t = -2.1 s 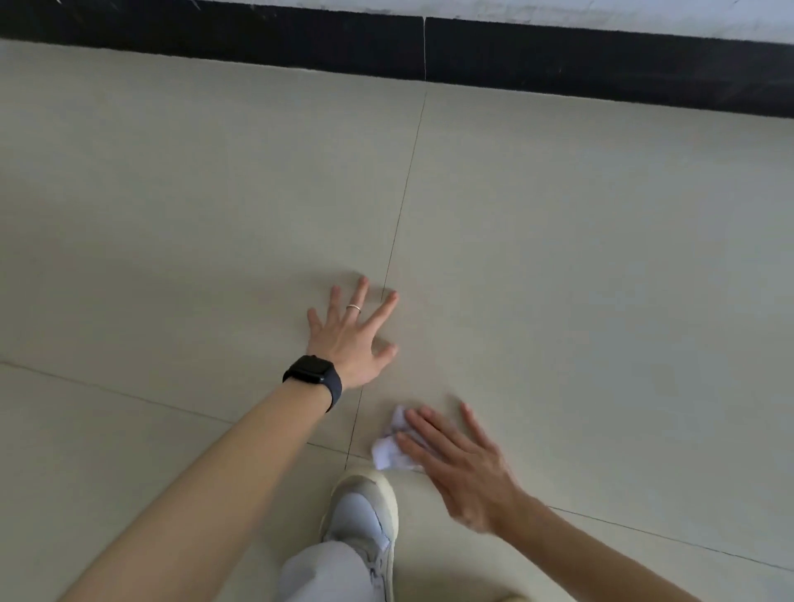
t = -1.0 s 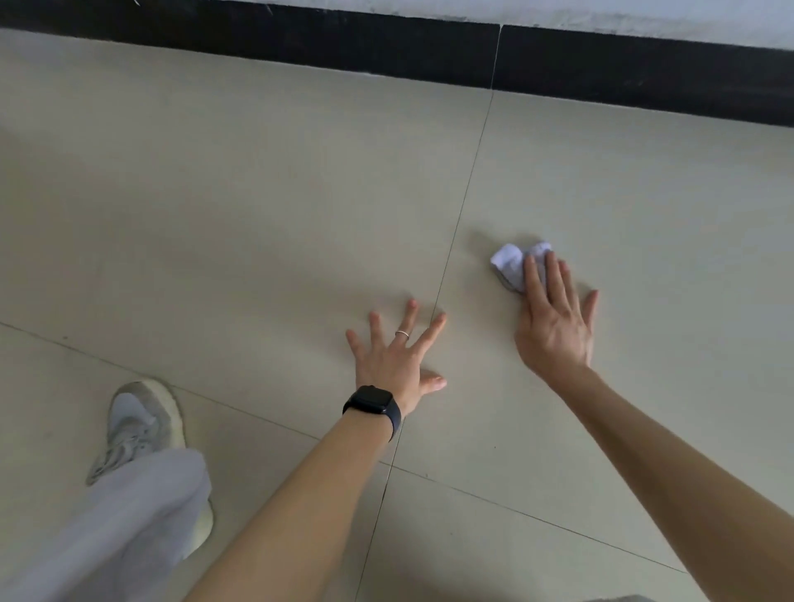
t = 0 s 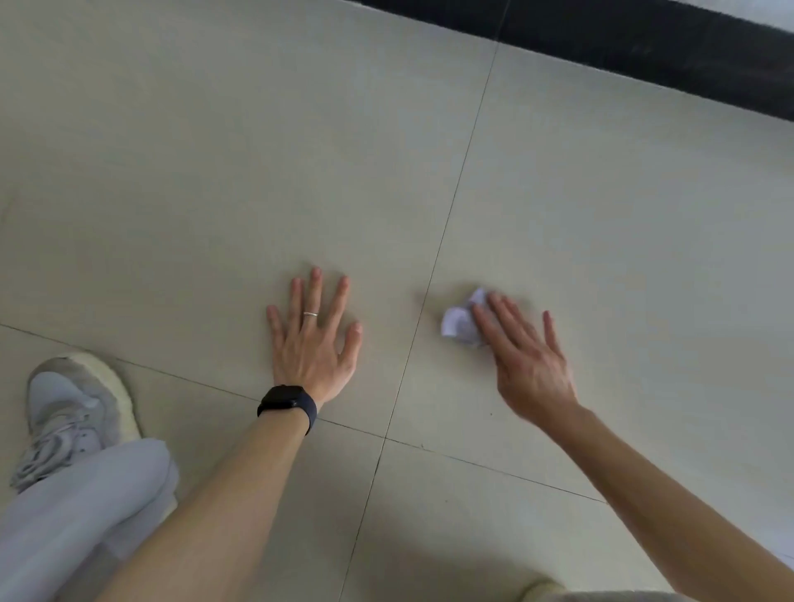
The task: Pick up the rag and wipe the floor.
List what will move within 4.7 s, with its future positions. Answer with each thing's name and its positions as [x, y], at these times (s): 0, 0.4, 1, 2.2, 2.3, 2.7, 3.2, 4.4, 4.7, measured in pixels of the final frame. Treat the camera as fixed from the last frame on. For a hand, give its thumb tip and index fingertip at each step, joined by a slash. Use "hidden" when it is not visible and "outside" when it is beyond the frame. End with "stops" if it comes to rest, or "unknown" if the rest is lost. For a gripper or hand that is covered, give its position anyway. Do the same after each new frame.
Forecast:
small white rag: [466, 319] [425, 451] [342, 365] [460, 99] [394, 75] [490, 34] [363, 47] [167, 345] [258, 188]
left hand: [351, 323]/[339, 281] [399, 362]/[401, 314] [338, 265]/[370, 236] [266, 80]/[267, 34] [269, 82]/[269, 35] [267, 84]/[268, 34] [253, 70]/[250, 25] [233, 219]/[251, 183] [134, 207]/[131, 167]
right hand: [510, 350]/[488, 303] [480, 457]/[430, 428] [397, 371]/[344, 337] [431, 117]/[475, 110] [368, 98]/[409, 81] [453, 42]/[499, 57] [374, 91]/[376, 39] [220, 356]/[180, 327] [263, 240]/[268, 186]

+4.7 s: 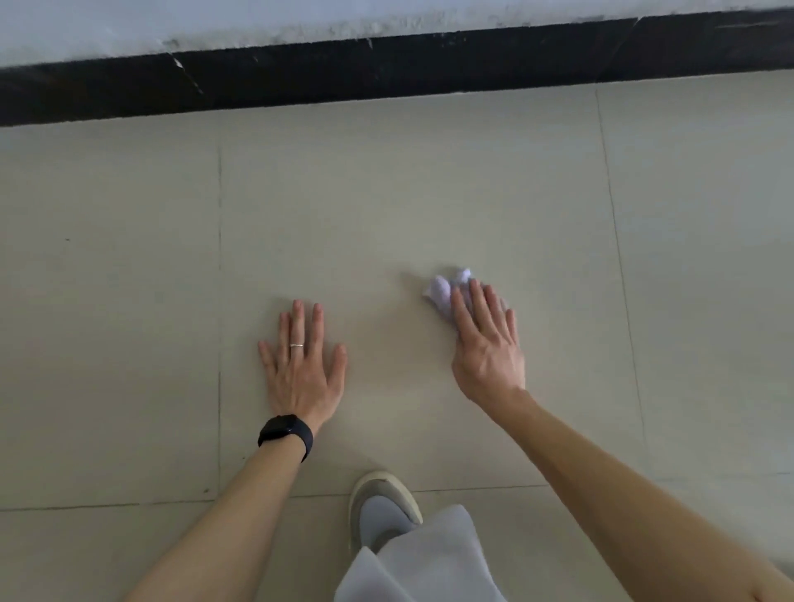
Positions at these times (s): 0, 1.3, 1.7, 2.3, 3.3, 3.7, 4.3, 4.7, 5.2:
small white rag: [450, 292] [274, 344] [239, 236] [151, 173] [139, 230] [112, 254] [124, 461] [169, 326] [206, 255]
left hand: [336, 347]/[315, 310] [235, 319]/[210, 289] [225, 306]/[207, 278] [195, 277]/[163, 240] [183, 271]/[153, 239] [135, 372]/[88, 358] [133, 490]/[129, 473] [147, 405]/[118, 383] [162, 385]/[122, 366]
right hand: [473, 337]/[461, 287] [319, 330]/[274, 328] [271, 246]/[241, 215] [186, 161]/[143, 141] [183, 228]/[135, 212] [162, 258]/[102, 230] [178, 444]/[121, 458] [216, 327]/[164, 309] [251, 273]/[207, 235]

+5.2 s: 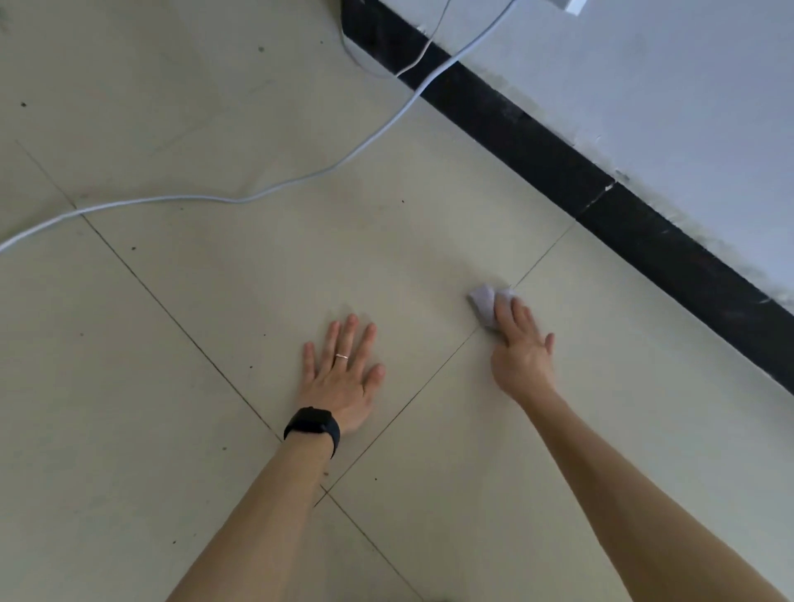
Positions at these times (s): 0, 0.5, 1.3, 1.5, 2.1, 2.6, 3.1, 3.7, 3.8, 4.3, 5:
small white rag: [490, 305] [483, 389] [478, 567] [570, 476] [604, 346] [444, 546] outside outside outside outside hidden
left hand: [376, 362]/[366, 321] [385, 370]/[372, 331] [459, 414]/[447, 368] [464, 417]/[449, 372] [405, 398]/[393, 354] [476, 454]/[473, 403] [623, 586]/[596, 493] [629, 599]/[598, 491] [629, 597]/[603, 491] outside unknown
right hand: [510, 349]/[505, 295] [497, 446]/[497, 383] [522, 591]/[482, 549] [596, 526]/[581, 463] [590, 375]/[613, 344] [479, 588]/[458, 534] outside outside outside outside unknown

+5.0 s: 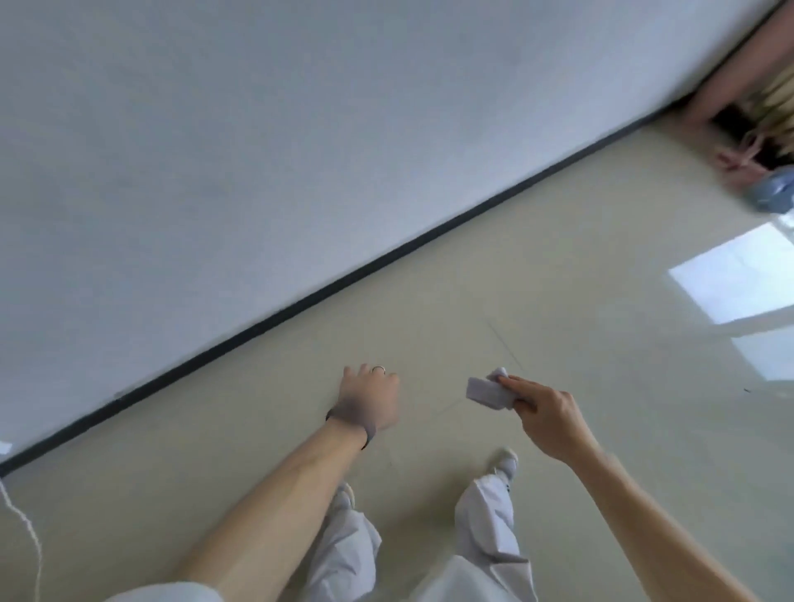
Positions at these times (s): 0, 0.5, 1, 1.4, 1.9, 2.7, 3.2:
small white rag: [493, 391] outside hidden outside outside outside outside
left hand: [385, 397]/[388, 386] outside outside outside outside outside outside
right hand: [523, 404]/[500, 380] outside unknown

